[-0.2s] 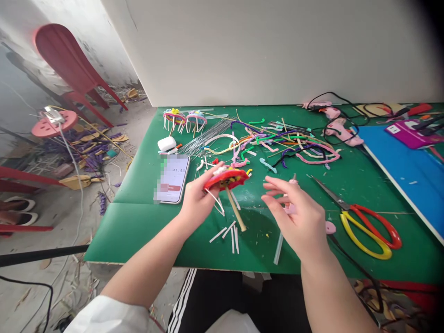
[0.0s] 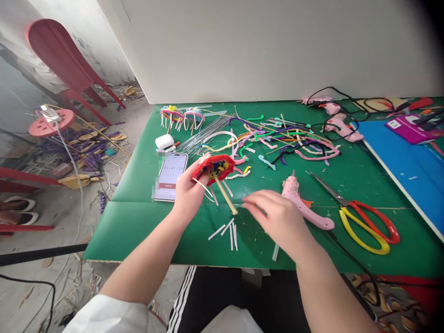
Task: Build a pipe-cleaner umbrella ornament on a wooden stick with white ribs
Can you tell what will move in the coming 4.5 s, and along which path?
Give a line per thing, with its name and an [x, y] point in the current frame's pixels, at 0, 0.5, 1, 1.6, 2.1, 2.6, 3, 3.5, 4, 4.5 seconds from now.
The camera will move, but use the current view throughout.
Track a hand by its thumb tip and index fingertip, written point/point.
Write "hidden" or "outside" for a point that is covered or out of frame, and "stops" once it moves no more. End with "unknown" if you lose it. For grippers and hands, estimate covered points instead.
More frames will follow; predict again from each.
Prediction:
red pipe-cleaner umbrella on a wooden stick: [214, 170] [216, 172] [215, 171] [225, 177] [226, 179] [225, 180] [225, 180] [226, 178] [224, 176] [222, 177]
pink hot glue gun: [295, 199] [295, 199] [293, 200] [294, 214] [306, 193] [305, 170] [306, 168] [310, 185] [277, 222] [257, 231]
left hand: [209, 172]/[211, 157] [214, 173]/[215, 166] [216, 172]/[213, 168] [218, 180]/[224, 164] [217, 181]/[223, 165] [218, 180]/[226, 167] [219, 179]/[225, 166] [218, 180]/[226, 166] [212, 182]/[220, 162] [210, 182]/[219, 160]
right hand: [246, 203]/[243, 203] [224, 224]/[224, 219] [296, 215]/[299, 205] [296, 224]/[291, 206] [279, 206]/[278, 197] [286, 205]/[278, 176] [292, 204]/[278, 177] [277, 200]/[276, 192] [263, 219]/[255, 213] [257, 222]/[253, 217]

